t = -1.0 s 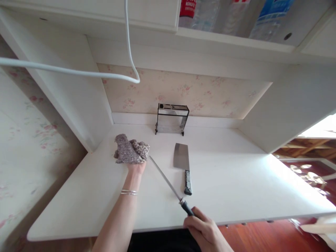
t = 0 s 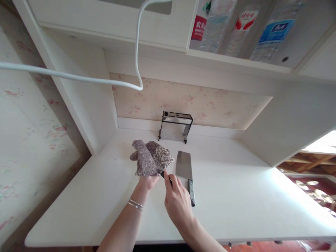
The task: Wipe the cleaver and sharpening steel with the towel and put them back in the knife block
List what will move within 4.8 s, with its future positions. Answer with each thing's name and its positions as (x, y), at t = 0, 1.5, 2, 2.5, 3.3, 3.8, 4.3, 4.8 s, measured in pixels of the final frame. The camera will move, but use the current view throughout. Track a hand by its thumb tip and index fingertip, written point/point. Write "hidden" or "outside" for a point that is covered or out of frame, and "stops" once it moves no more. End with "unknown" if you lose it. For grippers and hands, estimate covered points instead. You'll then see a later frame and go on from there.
gray patterned towel: (151, 158) hidden hidden (173, 173) (227, 184) stops
black-handled sharpening steel: (162, 174) (177, 175) (167, 186) (168, 180) stops
steel cleaver: (186, 174) (186, 174) (186, 174) (186, 174) (186, 174) (186, 174) (200, 151) (214, 128)
right hand: (174, 191)/(164, 172) (177, 195)/(174, 184) (165, 194)/(165, 187) (192, 173)/(186, 170) (232, 163)/(235, 157) (203, 195)/(189, 185) unknown

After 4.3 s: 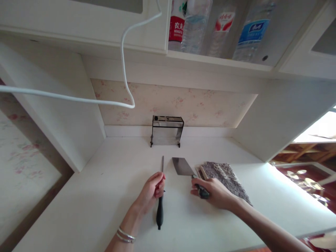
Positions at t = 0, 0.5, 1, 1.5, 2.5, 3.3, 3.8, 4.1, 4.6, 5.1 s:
black-handled sharpening steel: (161, 192) (161, 192) (161, 192) (161, 192) (161, 192) (161, 192) (164, 186) (169, 151) (167, 90) (170, 93)
steel cleaver: (193, 155) (204, 130) (190, 106) (189, 105) (180, 117) (177, 123) stops
left hand: (163, 174)/(165, 180) (165, 175)/(165, 181) (165, 175)/(165, 180) (165, 176)/(166, 180) (166, 175)/(165, 179) (159, 175)/(161, 176) (165, 191)/(174, 196) (172, 153)/(176, 150) (171, 88)/(166, 89) (171, 91)/(167, 91)

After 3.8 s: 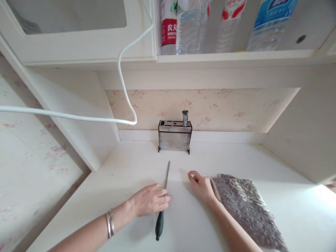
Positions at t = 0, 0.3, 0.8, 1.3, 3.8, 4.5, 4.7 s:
black-handled sharpening steel: (164, 197) (169, 160) (165, 96) (169, 98) (231, 131) stops
black-framed knife block: (175, 137) (175, 137) (175, 137) (175, 137) (201, 145) (227, 148) (225, 148)
left hand: (163, 205)/(171, 212) (170, 164)/(175, 161) (169, 94)/(165, 95) (172, 96)/(169, 96) (189, 133)/(188, 131) (210, 145)/(202, 138) (182, 163)/(180, 159)

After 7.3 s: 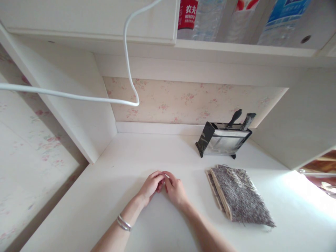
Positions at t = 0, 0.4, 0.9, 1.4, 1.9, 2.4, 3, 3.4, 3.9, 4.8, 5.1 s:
black-handled sharpening steel: (231, 123) (231, 123) (231, 123) (231, 123) (231, 123) (231, 123) (231, 123) (175, 117) (171, 107) (104, 131) (100, 155)
steel cleaver: (243, 129) (243, 129) (243, 129) (243, 129) (243, 129) (243, 129) (243, 129) (243, 129) (243, 129) (182, 127) (183, 119)
black-framed knife block: (224, 139) (224, 139) (224, 139) (224, 139) (224, 139) (218, 140) (190, 139) (173, 139) stops
left hand: (166, 175)/(166, 179) (166, 175)/(166, 179) (166, 176)/(166, 179) (165, 176)/(165, 179) (165, 175)/(165, 178) (167, 175)/(166, 179) (173, 165)/(173, 168) (181, 120)/(176, 117) (176, 94)/(174, 95) (89, 139)/(80, 134) unknown
right hand: (166, 177)/(161, 175) (166, 177)/(161, 174) (166, 177)/(161, 174) (208, 148)/(205, 148) unknown

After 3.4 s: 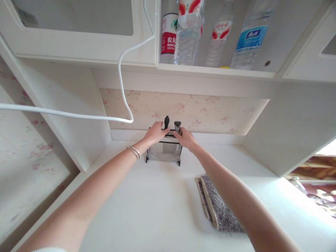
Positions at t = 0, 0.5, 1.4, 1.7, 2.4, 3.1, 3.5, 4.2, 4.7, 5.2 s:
black-handled sharpening steel: (166, 125) (163, 116) (91, 143) (82, 172) (69, 214) (71, 219) (70, 218) (70, 215) (68, 213) (68, 211)
steel cleaver: (176, 134) (176, 134) (173, 135) (172, 127) (171, 115) (114, 192) (114, 191) (117, 192) (110, 196) (110, 199)
left hand: (169, 129)/(165, 127) (165, 106)/(163, 106) (76, 149)/(69, 144) unknown
right hand: (174, 132)/(177, 133) (173, 132)/(176, 133) (173, 133)/(175, 132) (173, 123)/(174, 122) (179, 113)/(181, 104) (124, 199)/(112, 192) (124, 199)/(111, 193) (125, 203)/(111, 198) (112, 210)/(98, 212) (102, 225)/(99, 228)

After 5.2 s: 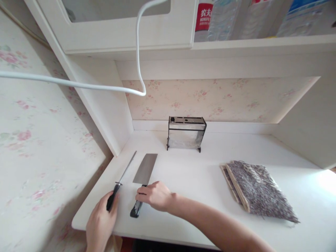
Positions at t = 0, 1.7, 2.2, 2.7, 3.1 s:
black-framed knife block: (186, 134) (167, 130) (148, 125) stops
right hand: (143, 197)/(140, 199) (179, 131)/(182, 131) (158, 125)/(162, 125) (177, 139)/(179, 137) (245, 163)/(245, 165)

